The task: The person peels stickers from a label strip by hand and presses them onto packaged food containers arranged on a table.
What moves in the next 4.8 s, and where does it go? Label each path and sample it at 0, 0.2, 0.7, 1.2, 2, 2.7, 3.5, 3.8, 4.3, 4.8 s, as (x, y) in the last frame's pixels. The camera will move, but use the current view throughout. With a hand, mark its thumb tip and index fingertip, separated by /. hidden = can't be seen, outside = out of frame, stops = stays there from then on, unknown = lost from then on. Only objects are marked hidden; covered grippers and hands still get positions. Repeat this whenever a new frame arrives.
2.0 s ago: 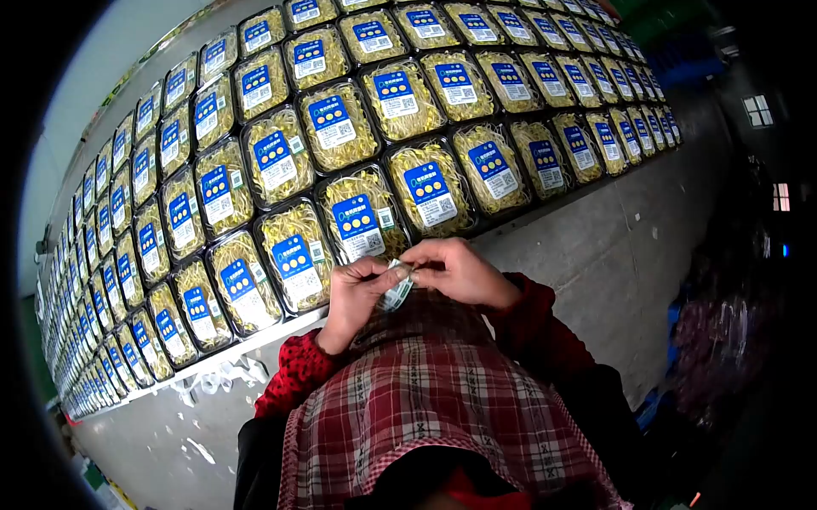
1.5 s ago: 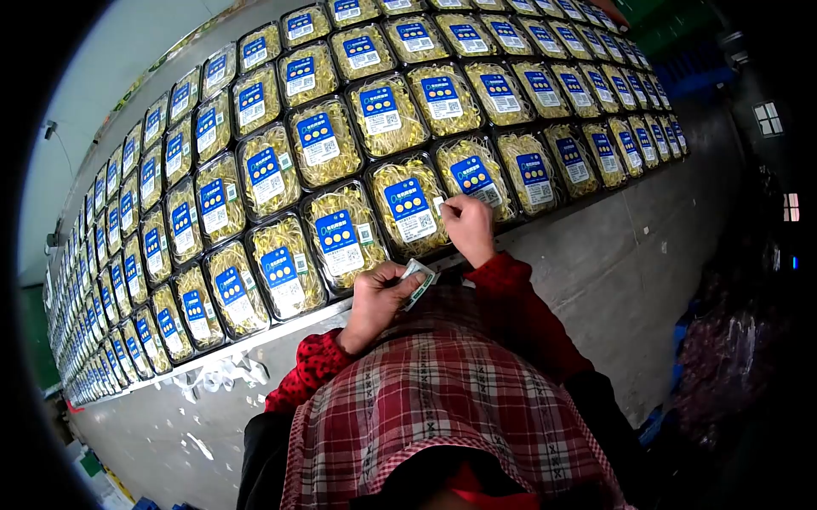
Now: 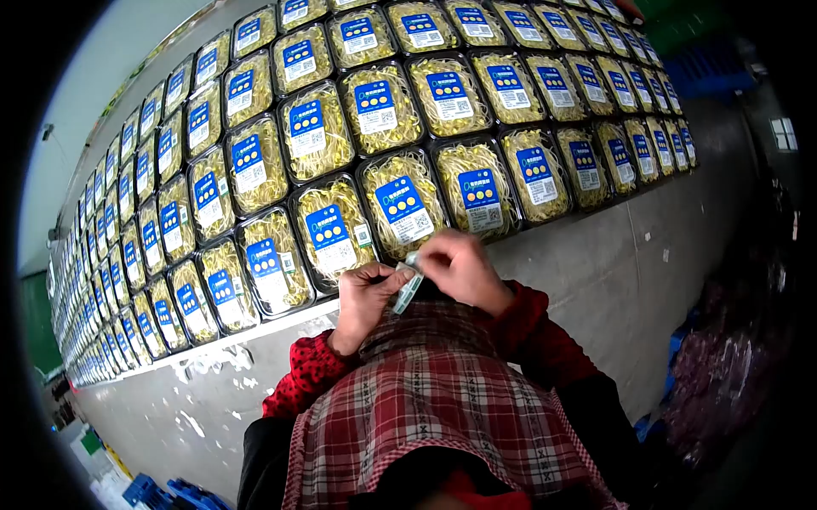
white and green label strip: (407, 288) (413, 295) (407, 291) (462, 269) (435, 277) (512, 270) (532, 269) (540, 278) (545, 266) (556, 267)
small white and green sticker: (412, 259) (435, 205) stops
small white and green sticker: hidden hidden hidden (495, 229) hidden hidden hidden (508, 195) stops
small white and green sticker: hidden hidden hidden hidden hidden hidden (573, 223) (604, 189) (556, 175) (558, 177)
left hand: (406, 275)/(402, 279) (414, 288)/(413, 285) (404, 275)/(399, 282) (462, 261)/(453, 268) (431, 274)/(425, 273) (510, 267)/(502, 277) (527, 273)/(520, 271) (539, 269)/(533, 273) (545, 258)/(540, 259) (552, 252)/(542, 261)
right hand: (425, 258)/(423, 255) (438, 205)/(444, 207) (415, 278)/(414, 270) (501, 226)/(502, 228) (459, 256)/(451, 248) (519, 258)/(515, 250) (576, 216)/(584, 226) (604, 187)/(603, 188) (556, 171)/(564, 168) (570, 246)/(569, 241)

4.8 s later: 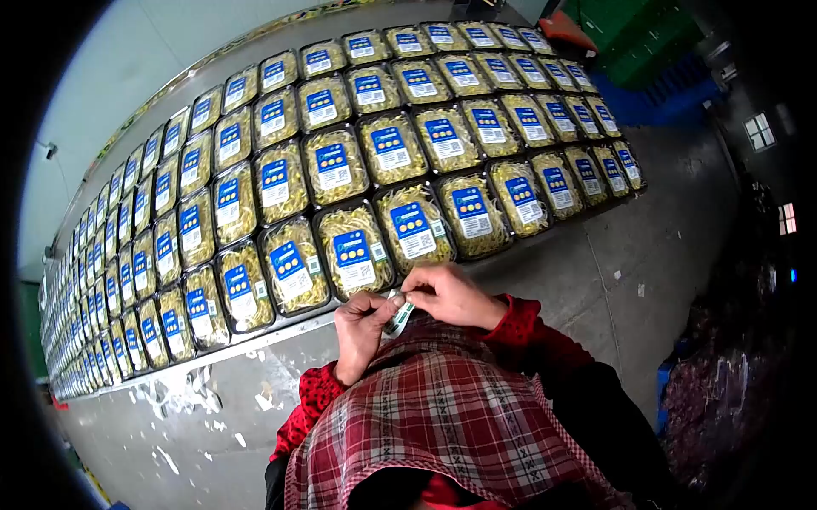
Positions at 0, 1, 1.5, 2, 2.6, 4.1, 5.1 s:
white and green label strip: (398, 315) (426, 283) (451, 296) (436, 283) (520, 254) (581, 218) (612, 207)
small white and green sticker: (398, 298) (494, 210) stops
small white and green sticker: hidden (421, 266) (544, 190) stops
small white and green sticker: hidden hidden hidden hidden (507, 250) (570, 183) (570, 183)
left hand: (396, 301)/(389, 310) (421, 279)/(419, 276) (452, 285)/(446, 290) (436, 269)/(432, 267) (521, 238)/(517, 242) (583, 212)/(576, 213) (613, 204)/(609, 205)
right hand: (409, 294)/(409, 289) (442, 267)/(435, 258) (549, 192)/(549, 196) (541, 194)/(551, 192) (530, 244)/(534, 240) (610, 171)/(608, 171) (637, 175)/(636, 177)

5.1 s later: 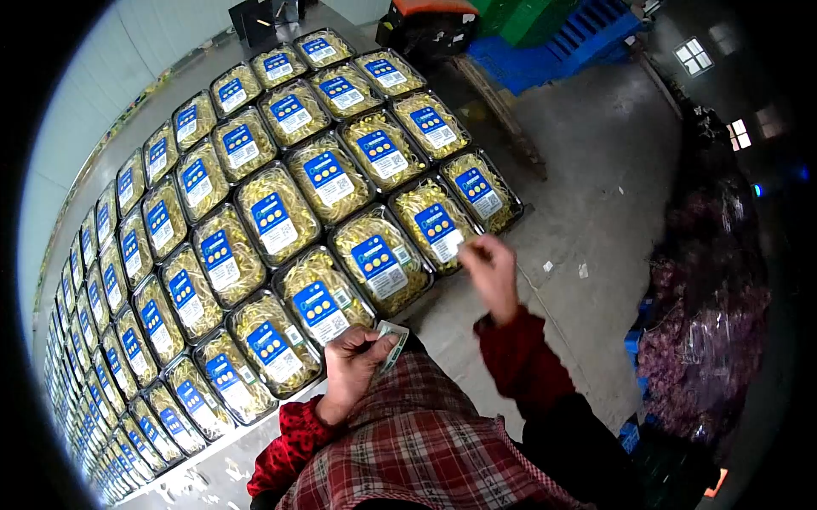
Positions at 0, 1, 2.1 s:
white and green label strip: (391, 344) (473, 285) (274, 496)
small white and green sticker: (460, 247) (473, 212) hidden
left hand: (390, 340)/(385, 341) (473, 275)/(465, 279) (268, 493)/(275, 488)
right hand: (461, 248)/(459, 250) (511, 189)/(511, 189) (273, 496)/(254, 495)

